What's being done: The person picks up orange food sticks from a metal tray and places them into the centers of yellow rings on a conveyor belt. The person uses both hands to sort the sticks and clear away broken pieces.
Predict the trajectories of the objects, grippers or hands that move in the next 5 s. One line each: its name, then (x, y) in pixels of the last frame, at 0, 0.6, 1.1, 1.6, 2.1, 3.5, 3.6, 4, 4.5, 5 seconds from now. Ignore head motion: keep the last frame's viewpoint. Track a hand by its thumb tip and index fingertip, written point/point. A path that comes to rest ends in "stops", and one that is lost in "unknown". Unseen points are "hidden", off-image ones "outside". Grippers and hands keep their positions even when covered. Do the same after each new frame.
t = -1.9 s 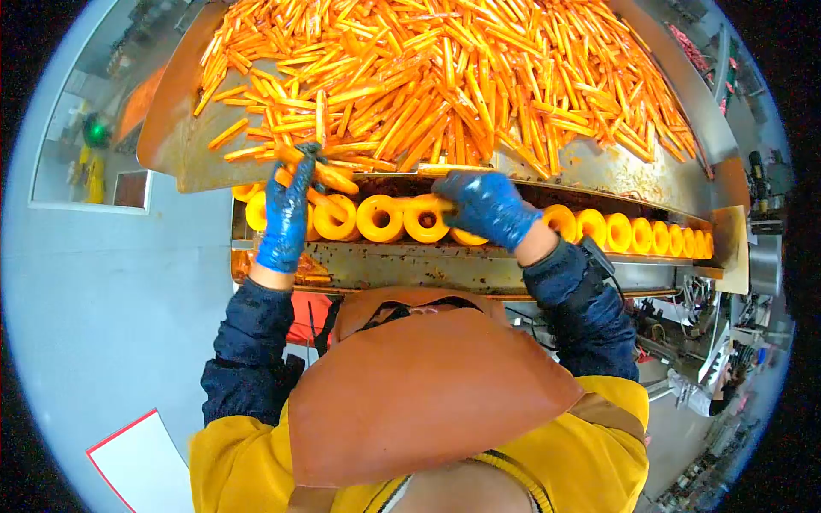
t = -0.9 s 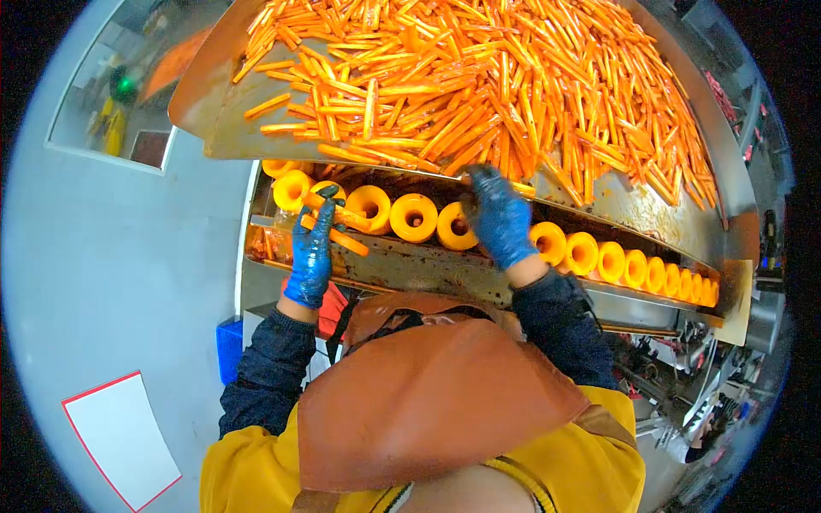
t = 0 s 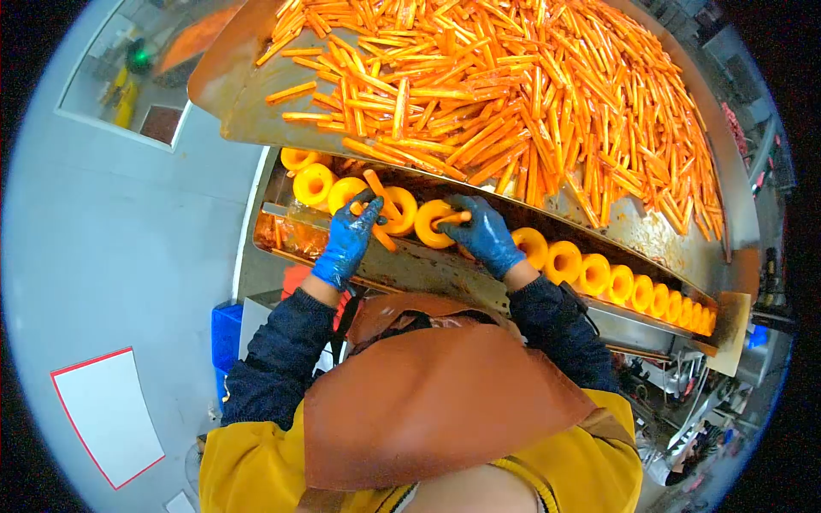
bunch of orange food sticks: (378, 210) (361, 208) (384, 206) hidden hidden hidden hidden hidden hidden hidden
pair of orange food sticks: (453, 219) (417, 187) hidden hidden hidden hidden hidden hidden hidden hidden
bunch of orange food sticks: hidden hidden hidden (591, 165) (604, 206) (456, 213) (438, 217) hidden hidden hidden
bunch of orange food sticks: hidden hidden hidden hidden (417, 152) (417, 152) (417, 152) (424, 138) (406, 93) (362, 183)
bunch of orange food sticks: hidden hidden hidden hidden hidden hidden hidden (459, 149) (535, 173) (493, 217)
left hand: (379, 202)/(379, 194) (366, 195)/(369, 186) (389, 202)/(389, 190) (373, 164)/(373, 150) (345, 142)/(349, 133) (362, 137)/(365, 127) (362, 140)/(365, 130) (421, 143)/(428, 139) (420, 110)/(414, 87) (373, 195)/(372, 188)
right hand: (446, 224)/(450, 204) (433, 225)/(430, 206) (579, 202)/(587, 188) (578, 172)/(593, 166) (612, 196)/(610, 193) (434, 213)/(438, 210) (430, 223)/(437, 210) (487, 151)/(471, 130) (530, 160)/(528, 145) (477, 203)/(480, 205)

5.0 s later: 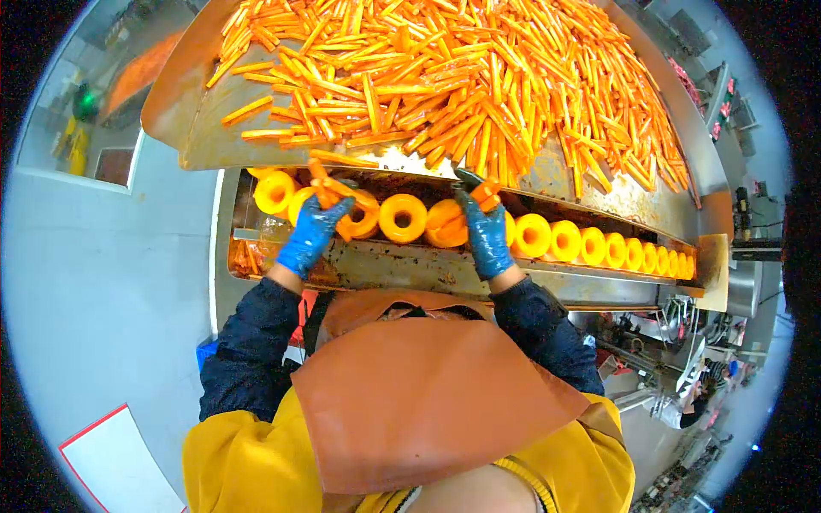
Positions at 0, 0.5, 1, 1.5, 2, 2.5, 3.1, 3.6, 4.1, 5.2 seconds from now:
bunch of orange food sticks: (333, 192) (337, 196) (356, 180) (333, 212) hidden hidden hidden hidden hidden hidden
bunch of orange food sticks: (475, 204) (423, 213) (432, 210) (376, 209) (397, 205) hidden hidden hidden hidden hidden
bunch of orange food sticks: hidden hidden hidden hidden hidden (502, 107) (389, 215) (359, 213) (362, 211) hidden
left hand: (350, 202)/(347, 195) (349, 206)/(349, 193) (365, 195)/(359, 181) (340, 227)/(334, 213) (321, 207)/(313, 182) (317, 142)/(317, 128) (318, 136)/(316, 122) (317, 136)/(313, 122) (321, 138)/(316, 124) (313, 127)/(311, 118)
right hand: (457, 193)/(460, 194) (417, 220)/(412, 207) (429, 206)/(426, 195) (353, 213)/(357, 187) (386, 206)/(388, 188) (500, 122)/(514, 100) (412, 217)/(395, 204) (379, 207)/(358, 195) (381, 208)/(372, 204) (502, 147)/(523, 121)

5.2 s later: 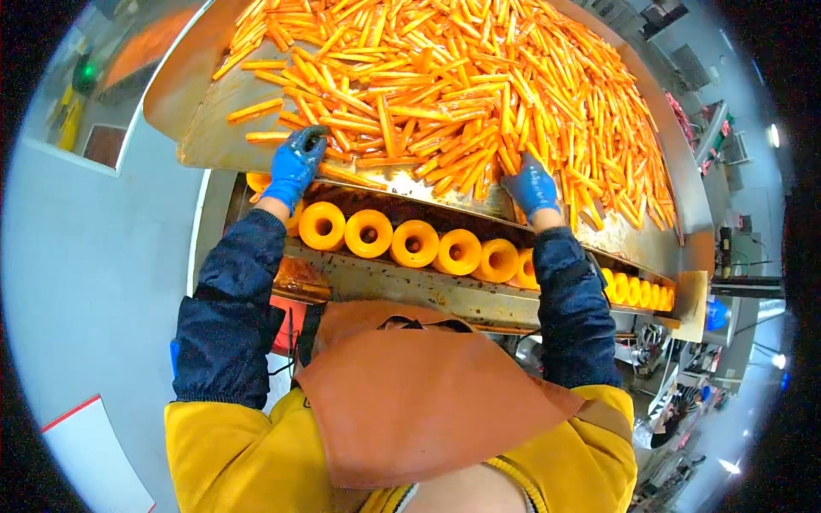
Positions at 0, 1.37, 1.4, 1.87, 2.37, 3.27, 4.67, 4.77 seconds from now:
bunch of orange food sticks: (512, 159) (403, 214) (408, 215) (340, 242) (353, 233) (378, 215) hidden hidden
left hand: (324, 140)/(323, 130) (329, 146)/(324, 131) (328, 145)/(324, 130) (328, 147)/(324, 131) (315, 145)/(316, 129) (329, 146)/(326, 131) (413, 148)/(419, 133) (403, 141)/(409, 132)
right hand: (507, 181)/(529, 156) (389, 219)/(388, 215) (392, 220)/(392, 216) (347, 230)/(348, 225) (325, 238)/(336, 244) (374, 222)/(373, 207) (509, 181)/(519, 173) (517, 181)/(527, 180)

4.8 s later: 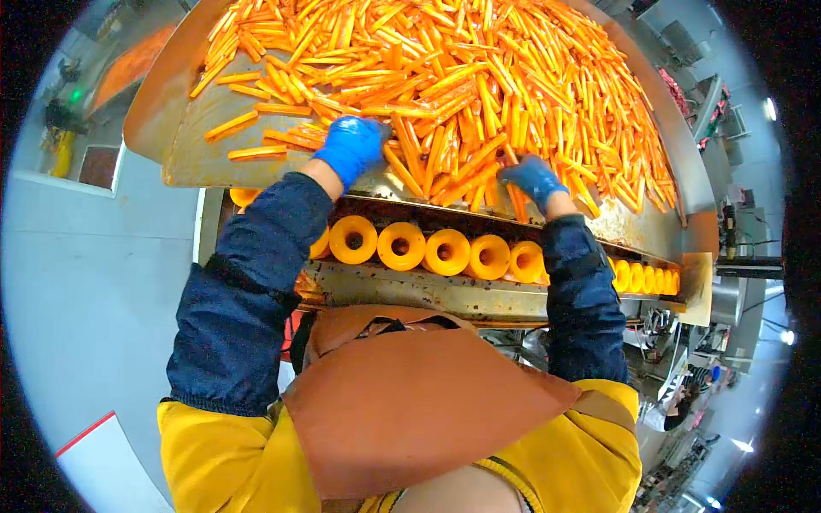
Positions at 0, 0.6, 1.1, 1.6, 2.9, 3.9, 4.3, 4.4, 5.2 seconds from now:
bunch of orange food sticks: (516, 195) (434, 242) (396, 224) (378, 231) hidden hidden hidden hidden hidden
bunch of orange food sticks: hidden hidden hidden hidden (442, 166) (425, 226) (408, 213) (400, 216) (338, 246)
bunch of orange food sticks: hidden hidden (330, 167) (330, 167) (346, 145) (266, 163) (237, 225) (236, 234) (262, 264)
pair of orange food sticks: hidden hidden hidden hidden hidden (274, 104) (229, 172) (223, 183) (267, 217)
left hand: (378, 143)/(385, 133) (330, 149)/(333, 133) (276, 195)/(279, 171) (343, 243)/(352, 220) (341, 152)/(352, 129) (280, 150)/(280, 137) (244, 220)/(246, 204) (242, 227)/(243, 212) (273, 257)/(275, 243)
right hand: (503, 174)/(514, 171) (423, 232)/(426, 226) (385, 235)/(391, 223) (378, 252)/(381, 225) (460, 172)/(446, 147) (403, 226)/(404, 221) (379, 217)/(380, 210) (365, 217)/(365, 212) (336, 251)/(339, 220)

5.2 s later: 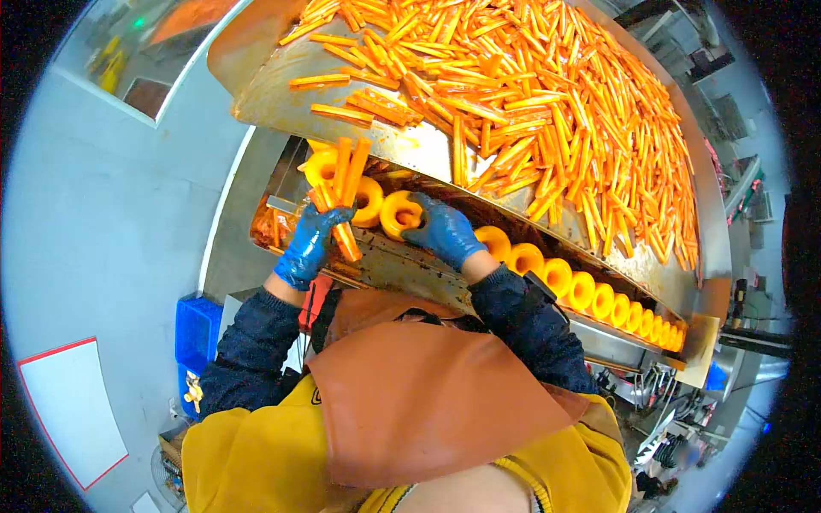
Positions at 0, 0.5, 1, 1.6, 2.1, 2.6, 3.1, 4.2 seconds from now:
bunch of orange food sticks: (335, 213) (321, 211) (349, 199) (341, 190) hidden hidden hidden hidden
pair of orange food sticks: (350, 171) (408, 180) (449, 203) hidden hidden hidden hidden hidden
bunch of orange food sticks: (369, 109) (369, 109) (369, 109) (369, 109) (369, 109) (395, 114) (314, 134) (314, 172)
left hand: (346, 210)/(348, 198) (341, 209)/(342, 194) (376, 197)/(370, 176) (346, 185)/(343, 174) (353, 130)/(347, 116) (396, 109)/(401, 101) (339, 129)/(335, 120) (322, 166)/(321, 147)
right hand: (406, 223)/(413, 196) (391, 187)/(396, 192) (432, 195)/(433, 192) (445, 230)/(448, 209) (519, 235)/(520, 223) (530, 252)/(531, 239) (519, 250)/(519, 238) (511, 253)/(511, 243)

